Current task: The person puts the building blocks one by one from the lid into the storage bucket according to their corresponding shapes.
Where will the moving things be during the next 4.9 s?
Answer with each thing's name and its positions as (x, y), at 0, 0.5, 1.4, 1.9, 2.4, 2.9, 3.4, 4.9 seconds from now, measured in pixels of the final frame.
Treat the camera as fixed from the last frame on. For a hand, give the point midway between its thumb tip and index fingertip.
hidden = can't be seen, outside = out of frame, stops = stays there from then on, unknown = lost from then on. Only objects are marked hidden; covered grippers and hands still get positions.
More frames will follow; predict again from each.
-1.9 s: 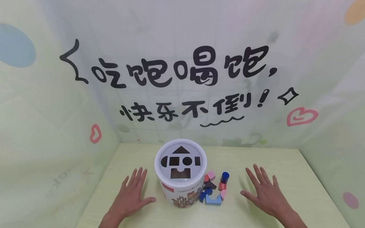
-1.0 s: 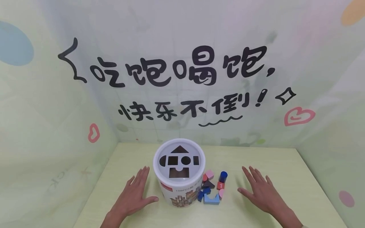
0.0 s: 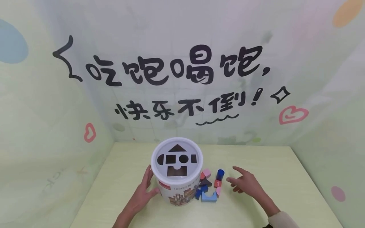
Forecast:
dark blue cylinder block: (220, 175) (220, 175) (220, 174) (219, 172) (218, 166) (217, 158) (214, 155) (209, 145)
left hand: (151, 175) (152, 173) (158, 179) (158, 178) stops
right hand: (224, 173) (220, 173) (214, 173) (212, 172) (211, 167) (210, 161) (207, 158) (203, 146)

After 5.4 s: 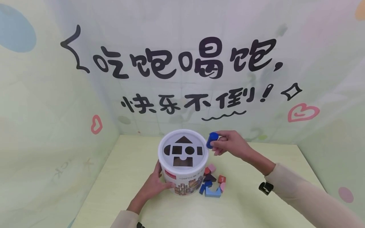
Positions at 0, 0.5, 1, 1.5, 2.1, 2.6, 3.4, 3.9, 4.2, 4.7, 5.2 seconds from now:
dark blue cylinder block: (212, 140) (208, 141) (204, 141) (198, 144) (195, 143) (192, 144) hidden hidden hidden hidden hidden
right hand: (205, 142) (201, 143) (196, 142) (192, 145) (188, 145) (185, 145) (187, 144) (192, 142) (196, 141) (205, 140) (211, 144)

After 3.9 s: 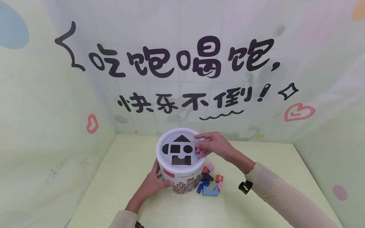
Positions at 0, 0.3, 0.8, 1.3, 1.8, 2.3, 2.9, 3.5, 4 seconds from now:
right hand: (190, 142) (194, 141) (203, 139) (209, 143) (212, 151) (215, 162) (218, 178) (217, 182) (215, 184)

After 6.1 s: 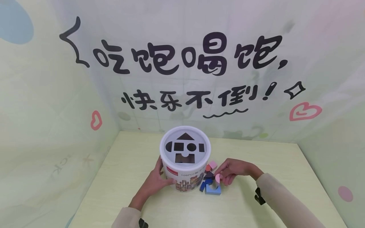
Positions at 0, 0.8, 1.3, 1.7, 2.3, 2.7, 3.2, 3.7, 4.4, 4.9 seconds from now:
pink semicircle block: (217, 179) (212, 178) (212, 176) (210, 173) (210, 173) (210, 172) (212, 169) (209, 164) (205, 160) (199, 157)
right hand: (212, 176) (207, 175) (207, 173) (205, 171) (204, 170) (205, 170) (206, 167) (203, 162) (198, 158) (193, 155)

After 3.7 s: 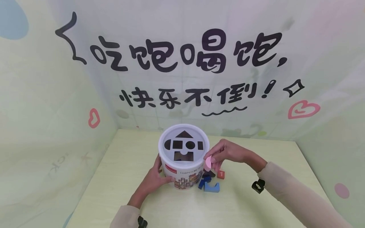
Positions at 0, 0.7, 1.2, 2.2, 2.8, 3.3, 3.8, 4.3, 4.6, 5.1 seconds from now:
pink semicircle block: (208, 162) (203, 159) (198, 155) (192, 150) (184, 148) (180, 147) (176, 145) (173, 143) (172, 141) (168, 141)
right hand: (202, 160) (197, 156) (192, 153) (187, 148) (180, 145) (176, 144) (172, 143) (168, 141) (166, 140) (164, 139)

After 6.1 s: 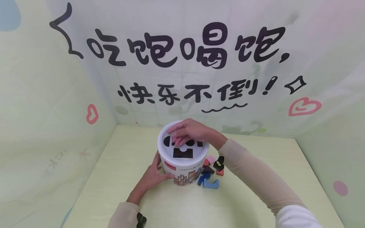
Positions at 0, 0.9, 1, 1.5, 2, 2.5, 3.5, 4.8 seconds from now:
right hand: (165, 135) (185, 130) (187, 131) (194, 134) (200, 139) (207, 141) (212, 159) (210, 181)

